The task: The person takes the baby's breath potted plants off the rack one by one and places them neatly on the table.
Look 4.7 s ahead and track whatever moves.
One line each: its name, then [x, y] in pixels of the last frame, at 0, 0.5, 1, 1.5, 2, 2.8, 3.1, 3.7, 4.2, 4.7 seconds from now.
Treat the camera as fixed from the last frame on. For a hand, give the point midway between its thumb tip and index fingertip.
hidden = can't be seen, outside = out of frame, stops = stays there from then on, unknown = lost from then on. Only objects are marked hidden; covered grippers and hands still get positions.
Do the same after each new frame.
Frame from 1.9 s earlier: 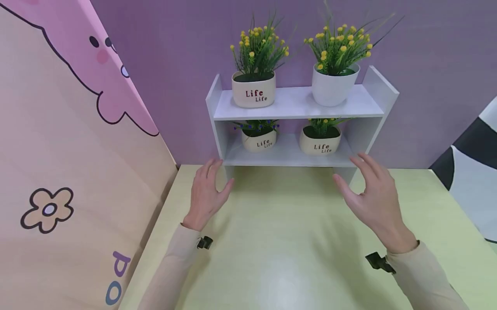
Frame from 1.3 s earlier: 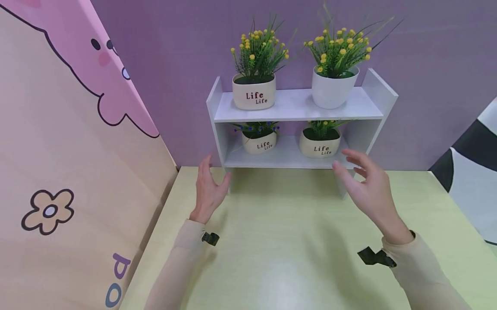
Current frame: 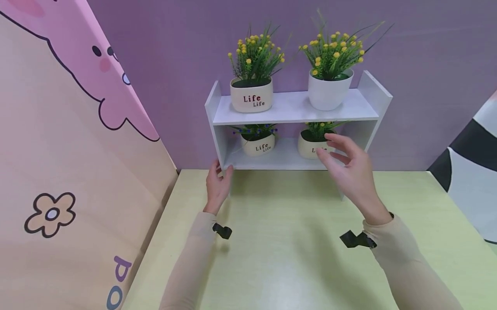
right hand: [327, 144] [321, 142] [318, 136] [315, 129] [309, 124] [301, 118] [299, 115] [293, 109] [288, 102] [281, 94]

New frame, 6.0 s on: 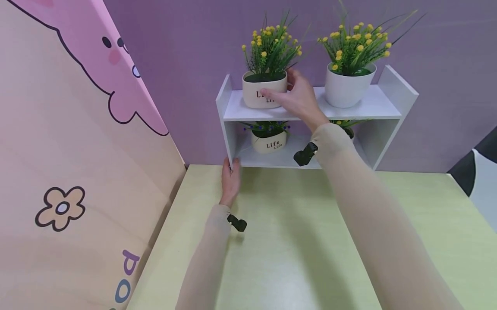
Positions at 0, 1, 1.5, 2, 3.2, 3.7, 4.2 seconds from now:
yellow-flowered plant in oval cream "Life" pot: [266, 76] [266, 77] [267, 77] [269, 73] [271, 82] [267, 92] [265, 99]
right hand: [282, 81] [283, 82] [286, 82] [287, 81] [288, 90] [283, 99] [281, 107]

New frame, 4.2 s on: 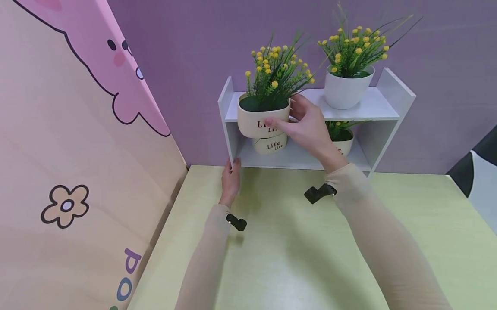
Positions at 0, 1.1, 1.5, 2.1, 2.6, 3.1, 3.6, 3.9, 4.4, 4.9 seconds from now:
yellow-flowered plant in oval cream "Life" pot: [266, 100] [259, 120] [258, 127] [256, 144] [256, 154] [257, 160] [260, 164] [259, 168] [258, 175] [259, 181]
right hand: [281, 109] [275, 129] [273, 135] [271, 150] [271, 159] [272, 166] [275, 170] [274, 174] [272, 181] [273, 186]

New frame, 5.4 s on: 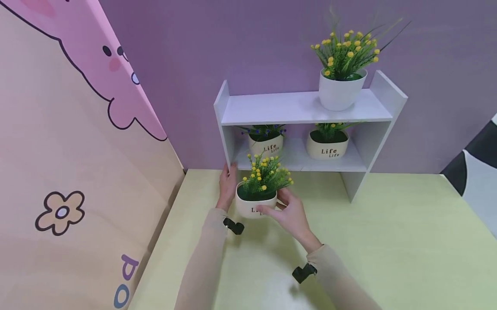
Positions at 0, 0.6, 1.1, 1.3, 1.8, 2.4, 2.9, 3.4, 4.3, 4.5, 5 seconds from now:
yellow-flowered plant in oval cream "Life" pot: [257, 191] [258, 200] [258, 202] [259, 204] [258, 207] [256, 210] stops
right hand: [272, 194] [273, 203] [272, 204] [272, 206] [271, 208] [271, 209] [271, 209] [272, 209] [279, 198] [281, 195] [292, 180]

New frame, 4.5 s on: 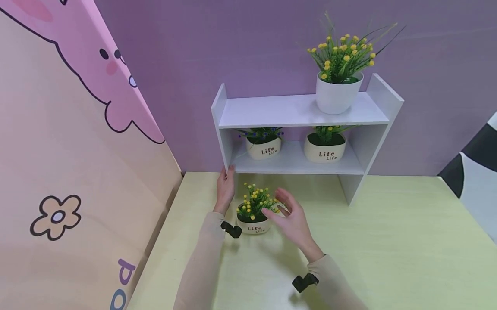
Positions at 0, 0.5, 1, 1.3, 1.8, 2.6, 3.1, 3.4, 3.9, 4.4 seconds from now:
right hand: [279, 197] [290, 182] [304, 164] [310, 156] [323, 142] [342, 119] [356, 103] [360, 96] [361, 86] [358, 83]

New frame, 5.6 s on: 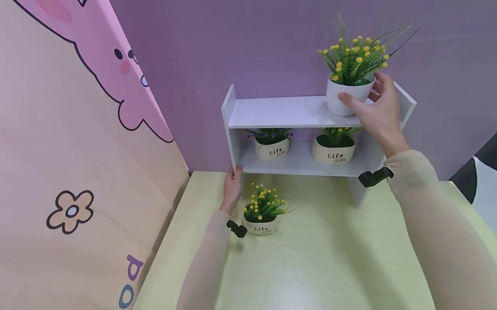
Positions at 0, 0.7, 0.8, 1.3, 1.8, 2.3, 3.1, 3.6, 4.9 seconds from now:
yellow-flowered plant in round white pot: [351, 79] [350, 79] [349, 80] [350, 82] [350, 87] [346, 92] [345, 99] [343, 106] [336, 130]
right hand: [365, 83] [360, 84] [360, 84] [360, 86] [357, 92] [356, 98] [355, 107] [355, 114] [349, 138]

